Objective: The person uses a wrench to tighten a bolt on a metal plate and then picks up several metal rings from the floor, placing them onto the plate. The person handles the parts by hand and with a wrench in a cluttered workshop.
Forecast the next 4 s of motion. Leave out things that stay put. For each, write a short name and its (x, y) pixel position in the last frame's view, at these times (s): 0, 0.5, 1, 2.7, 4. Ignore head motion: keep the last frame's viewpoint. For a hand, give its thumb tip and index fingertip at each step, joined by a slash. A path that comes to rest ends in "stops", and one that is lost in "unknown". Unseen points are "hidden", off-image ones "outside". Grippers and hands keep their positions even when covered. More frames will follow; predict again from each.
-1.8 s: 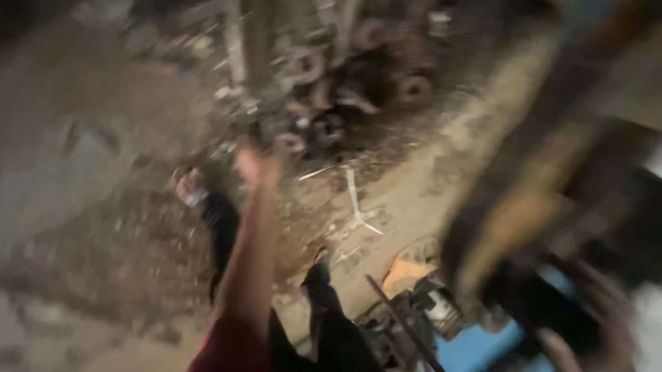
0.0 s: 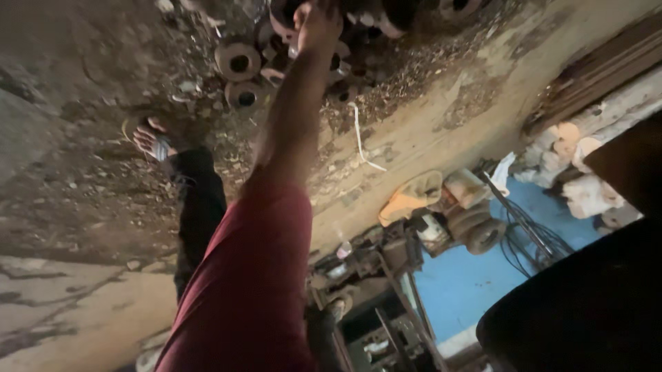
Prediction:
dark metal ring: (288, 14) (279, 69) outside hidden outside
rusty metal ring: hidden hidden hidden (189, 147) outside
left hand: (328, 20)/(330, 2) (313, 67)/(298, 30) outside (215, 163)/(204, 121) outside

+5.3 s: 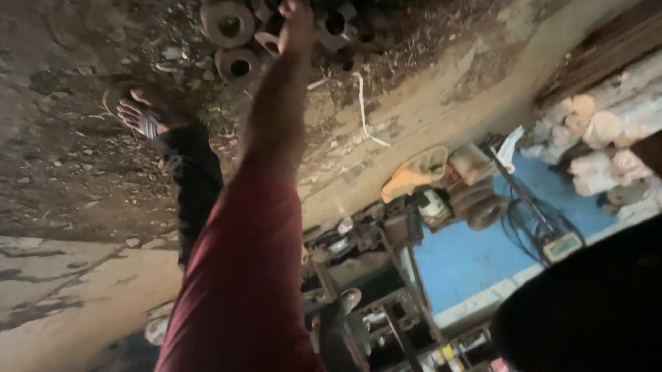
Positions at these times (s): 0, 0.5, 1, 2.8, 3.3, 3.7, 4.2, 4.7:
notched steel ring: hidden (232, 12) (158, 228) hidden hidden hidden hidden hidden
grooved steel ring: (269, 43) (269, 43) (269, 43) (269, 43) (266, 53) (244, 67) (93, 294) outside
left hand: (279, 33)/(310, 3) (289, 59)/outside (199, 185)/(106, 147) (292, 71)/(291, 44) (297, 24)/outside (259, 79)/(248, 47) unknown

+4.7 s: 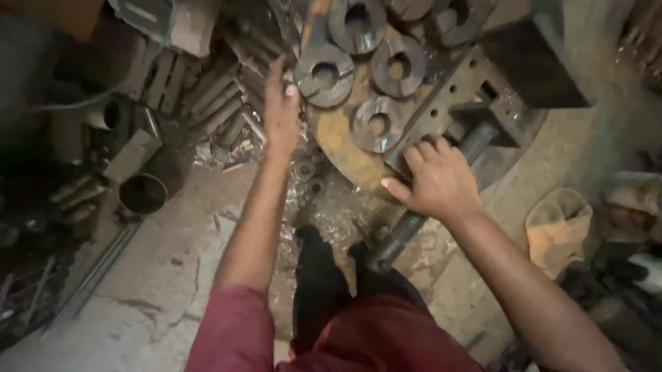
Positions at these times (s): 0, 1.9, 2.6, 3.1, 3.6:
brown metal ring: hidden (294, 167) (252, 89) hidden hidden
left hand: (303, 82)/(287, 52) (314, 173)/(313, 168) (261, 121)/(251, 100) unknown
right hand: (386, 184)/(410, 158) (386, 173)/(398, 140) (382, 180)/(407, 162) (373, 184)/(394, 165) (374, 185)/(398, 169)

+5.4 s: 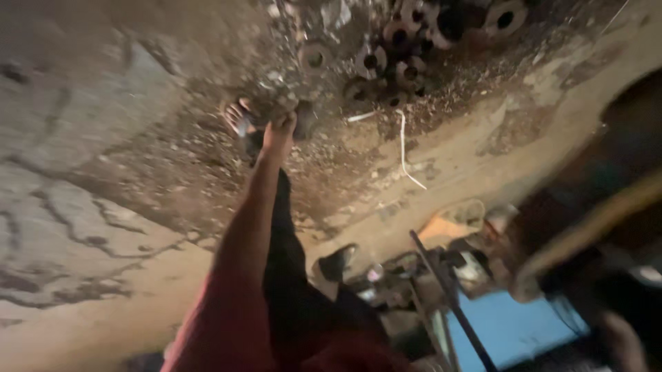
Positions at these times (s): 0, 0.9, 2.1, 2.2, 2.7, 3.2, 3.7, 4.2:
thick notched steel ring: (298, 120) (592, 209) hidden hidden hidden hidden outside outside
shiny grooved steel ring: (313, 59) (313, 59) (313, 59) (313, 59) (317, 73) (321, 92) (467, 201) outside
left hand: (296, 111)/(291, 98) (605, 126)/(584, 123) (322, 78)/(319, 68) (321, 74)/(322, 52) unknown

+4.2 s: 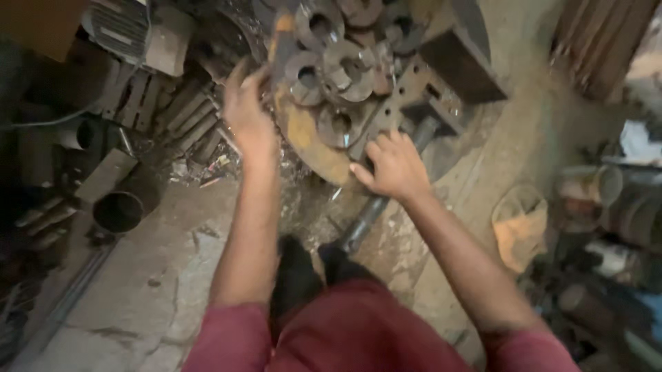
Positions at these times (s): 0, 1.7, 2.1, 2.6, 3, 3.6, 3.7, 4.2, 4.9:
rusty grooved metal ring: hidden (270, 162) (226, 304) (214, 257) outside outside stops
left hand: (254, 89)/(256, 78) (279, 159)/(277, 145) (240, 278)/(231, 278) (229, 251)/(208, 242) (356, 41)/(338, 18) (306, 107)/(283, 88) (276, 193)/(252, 181) (311, 337)/(295, 339) (321, 352)/(305, 353)
right hand: (352, 169)/(372, 157) (397, 164)/(404, 137) (379, 171)/(387, 142) (350, 172)/(363, 157) (339, 177)/(349, 156) (331, 183)/(336, 157) (330, 181)/(334, 153) (345, 126)/(337, 102) (367, 55)/(343, 50)

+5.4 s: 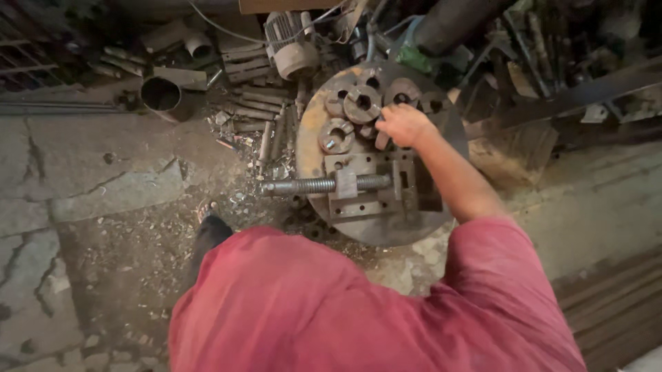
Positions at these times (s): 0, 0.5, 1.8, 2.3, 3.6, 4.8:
thick notched steel ring: (386, 134) (397, 137) (408, 243) (399, 239) (392, 260) (378, 251)
left hand: (156, 323)/(144, 319) (140, 277)/(132, 267) (369, 240)/(385, 213) (366, 251)/(372, 201) (364, 260)/(373, 222) (362, 240)/(360, 221)
right hand: (392, 133)/(385, 127) (401, 151)/(411, 144) (416, 268)/(419, 236) (404, 268)/(423, 233) (427, 273)/(417, 256) (414, 253)/(397, 242)

